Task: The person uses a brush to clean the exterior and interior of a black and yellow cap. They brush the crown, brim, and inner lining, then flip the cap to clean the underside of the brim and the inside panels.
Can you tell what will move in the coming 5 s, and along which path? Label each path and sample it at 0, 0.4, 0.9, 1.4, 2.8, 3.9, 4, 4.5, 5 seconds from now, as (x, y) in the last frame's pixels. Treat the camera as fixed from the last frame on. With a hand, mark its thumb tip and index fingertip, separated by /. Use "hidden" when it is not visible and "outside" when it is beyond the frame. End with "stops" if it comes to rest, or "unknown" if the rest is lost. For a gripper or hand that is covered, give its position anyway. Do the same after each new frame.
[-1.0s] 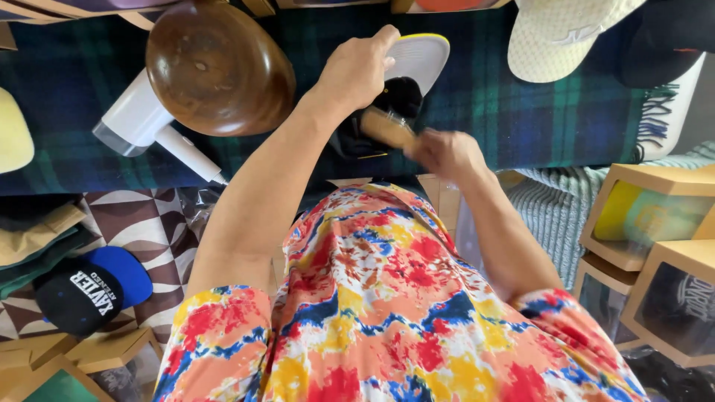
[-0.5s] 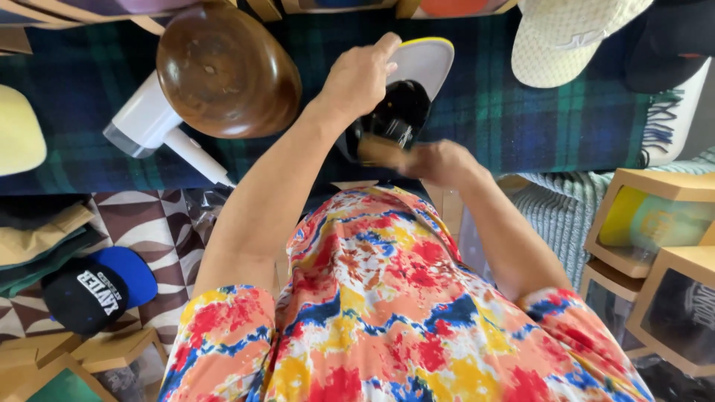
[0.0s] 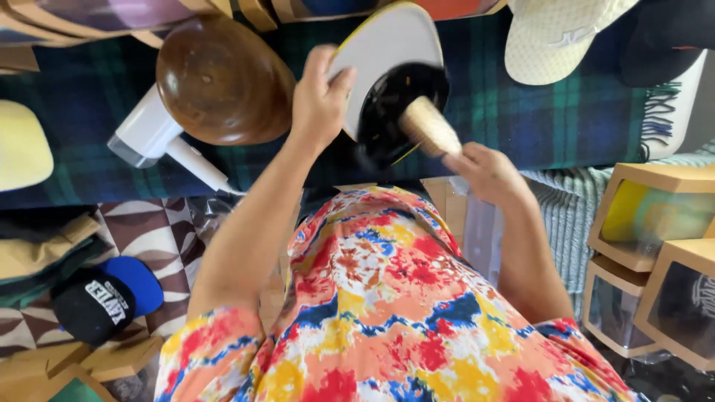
black and yellow cap: (393, 89) (383, 111) (375, 99) (379, 112) (374, 113) (371, 128) (376, 121) (371, 122) (378, 125)
wooden cleaning brush: (436, 131) (421, 129) (376, 127) (401, 128) (379, 137) (382, 118) (415, 93) (362, 139) (421, 104)
left hand: (349, 70)/(342, 58) (353, 162)/(332, 146) (358, 155)/(346, 139) (353, 168)/(344, 153) (357, 166)/(350, 154) (337, 143)/(331, 124) (328, 139)/(322, 121) (323, 137)/(316, 119) (333, 127)/(337, 100)
right hand: (456, 171)/(454, 172) (429, 155)/(438, 144) (392, 157)/(395, 128) (418, 149)/(412, 128) (394, 154)/(396, 147) (402, 139)/(395, 127) (426, 118)/(425, 96) (378, 162)/(370, 145) (427, 125)/(427, 104)

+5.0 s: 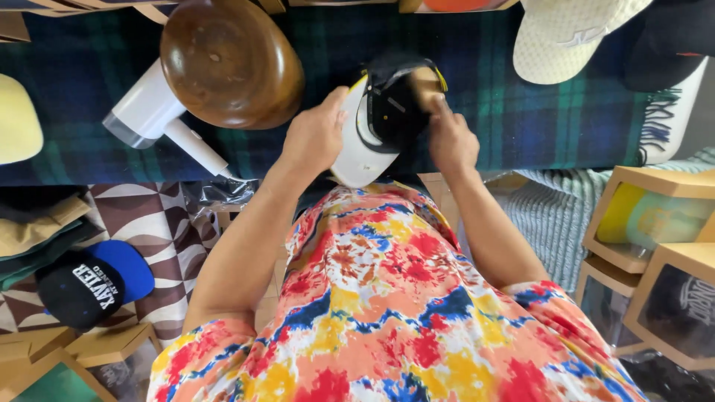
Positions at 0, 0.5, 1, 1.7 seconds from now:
black and yellow cap: (389, 114) (397, 96) (389, 103) (387, 122)
wooden cleaning brush: (431, 95) (407, 108) (400, 129) (423, 118)
left hand: (342, 113)/(348, 86) (355, 142)/(352, 131) (344, 134)/(342, 123) (339, 137)/(334, 130)
right hand: (436, 117)/(437, 95) (409, 134)/(416, 136) (411, 150)/(419, 156) (424, 132)/(432, 138)

